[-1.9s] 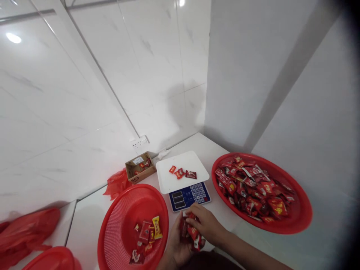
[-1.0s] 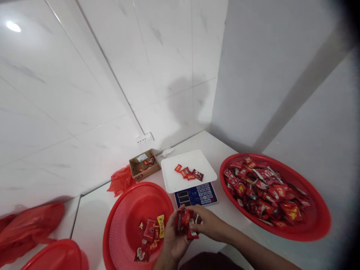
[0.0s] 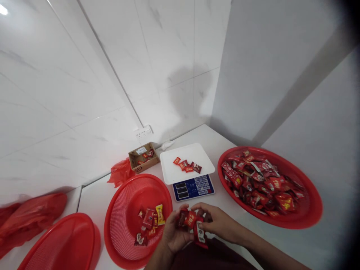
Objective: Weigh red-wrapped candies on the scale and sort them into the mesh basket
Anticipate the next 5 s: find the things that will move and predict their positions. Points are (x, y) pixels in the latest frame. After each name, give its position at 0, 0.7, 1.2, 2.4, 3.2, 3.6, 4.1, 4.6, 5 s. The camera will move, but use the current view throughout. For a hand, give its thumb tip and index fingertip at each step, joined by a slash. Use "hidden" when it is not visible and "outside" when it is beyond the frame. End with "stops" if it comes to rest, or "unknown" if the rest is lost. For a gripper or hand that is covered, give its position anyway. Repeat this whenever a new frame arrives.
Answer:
handful of red candies: (190, 221) (179, 221) (185, 223) (178, 213) (181, 228) (199, 211) (196, 228) (191, 229) (189, 228)
dark red candy with white label: (200, 234) (195, 161) (192, 154) stops
dark red patterned candy: hidden hidden hidden (188, 200) (187, 157) stops
left hand: (180, 211)/(186, 206) (178, 209)/(184, 206) (187, 208)/(193, 214) (178, 199)/(184, 202) (186, 219)/(184, 215) (204, 215)/(204, 211) (202, 216)/(203, 215) (191, 214)/(195, 215) (191, 214)/(194, 215)
right hand: (201, 226)/(191, 211) (198, 164)/(198, 158) (193, 220)/(187, 216) (192, 199)/(189, 194) (208, 208)/(206, 204) (203, 204)/(193, 218) (236, 195)/(233, 188) (252, 199)/(245, 194) (251, 193)/(247, 187)

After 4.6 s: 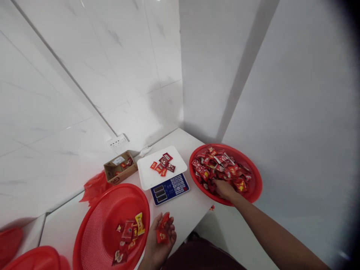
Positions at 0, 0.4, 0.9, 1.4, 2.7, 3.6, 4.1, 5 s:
handful of red candies: (163, 229) (162, 228) (163, 224) (163, 222) (176, 223) (192, 209) (214, 188) (211, 195)
plain red candy packet: hidden hidden (241, 181) (192, 177) (166, 166) stops
small red candy: hidden hidden hidden hidden hidden (157, 168) (157, 168) (176, 183)
left hand: (163, 214)/(167, 214) (163, 215)/(166, 215) (165, 212)/(168, 212) (163, 209)/(166, 210) (176, 223)/(174, 206) (172, 212)/(172, 204) (160, 176)/(159, 166) (180, 177)/(182, 181)
right hand: (217, 189)/(212, 187) (215, 184)/(213, 180) (239, 183)/(235, 177) (194, 173)/(193, 168) (172, 207)/(166, 218) (184, 202)/(181, 195) (207, 186)/(207, 184) (203, 191)/(202, 191)

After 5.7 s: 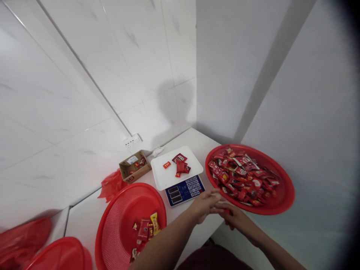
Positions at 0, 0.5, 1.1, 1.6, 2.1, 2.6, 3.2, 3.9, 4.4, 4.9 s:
handful of red candies: (227, 214) (228, 189) (224, 189) stops
left hand: (222, 197)/(220, 190) (177, 219)/(177, 215) (182, 203)/(182, 196) (180, 178)/(181, 170) (170, 162)/(176, 155) (171, 160)/(175, 155) (175, 158)/(178, 159) outside/(261, 253) unknown
right hand: (217, 211)/(215, 209) (223, 187)/(221, 184) (221, 187)/(219, 183) stops

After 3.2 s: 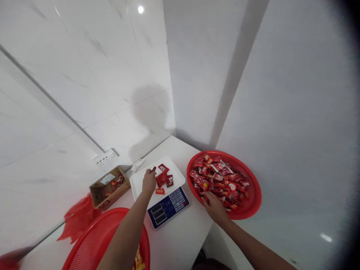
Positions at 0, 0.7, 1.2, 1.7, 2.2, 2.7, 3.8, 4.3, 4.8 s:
red mesh basket: (106, 249) (106, 249) (106, 249) (106, 249) outside outside outside hidden hidden
left hand: (156, 174)/(160, 174) outside unknown

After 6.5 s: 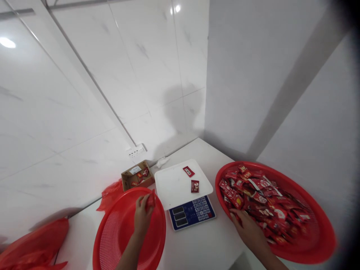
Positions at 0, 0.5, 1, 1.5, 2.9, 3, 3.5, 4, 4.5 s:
dark red candy with white label: (188, 171) (188, 171) (179, 179) (170, 187) (124, 235) stops
plain red candy packet: (151, 200) (141, 243) stops
maroon wrapped candy: (195, 186) (195, 186) (193, 183) (175, 191) (147, 225) stops
small orange-red candy: hidden hidden hidden hidden (197, 191) (196, 185) (190, 180) stops
left hand: (150, 204)/(149, 194) (188, 201)/(182, 183) (195, 183)/(193, 177) (171, 191)/(170, 184) (187, 263)/(183, 238) (185, 265)/(182, 242) (184, 261)/(184, 244) (196, 267)/(196, 247) outside/(199, 253)
right hand: (232, 215)/(230, 212) (232, 214)/(229, 212) (232, 214)/(230, 211) (232, 215)/(229, 212) (190, 179)/(193, 175) (192, 176)/(194, 173) (264, 220)/(260, 217) (253, 229)/(250, 213) (264, 208)/(263, 195)

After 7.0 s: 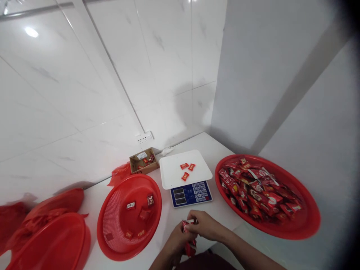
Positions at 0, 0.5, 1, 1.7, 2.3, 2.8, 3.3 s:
handful of mixed red candies: (190, 240) (189, 240) (183, 234) (174, 234) (170, 224) (177, 223) (199, 235)
small orange-red candy: (184, 166) (184, 166) (184, 166) (184, 166) (182, 168) (206, 167) hidden
small orange-red candy: (192, 167) (192, 167) (192, 167) (192, 167) (202, 168) (212, 170) hidden
red and white candy packet: (187, 224) (187, 212) (190, 190) (199, 159) (188, 155) stops
left hand: (196, 233)/(194, 227) (193, 227)/(193, 224) (184, 219)/(184, 220) (175, 218)/(175, 221) (169, 216)/(170, 218) (177, 215)/(177, 216) (200, 223)/(197, 225)
right hand: (188, 227)/(188, 225) (192, 212)/(196, 212) (195, 191)/(199, 193) (199, 161)/(202, 164) (186, 170)/(183, 165) (209, 169)/(206, 165) (221, 209)/(214, 205)

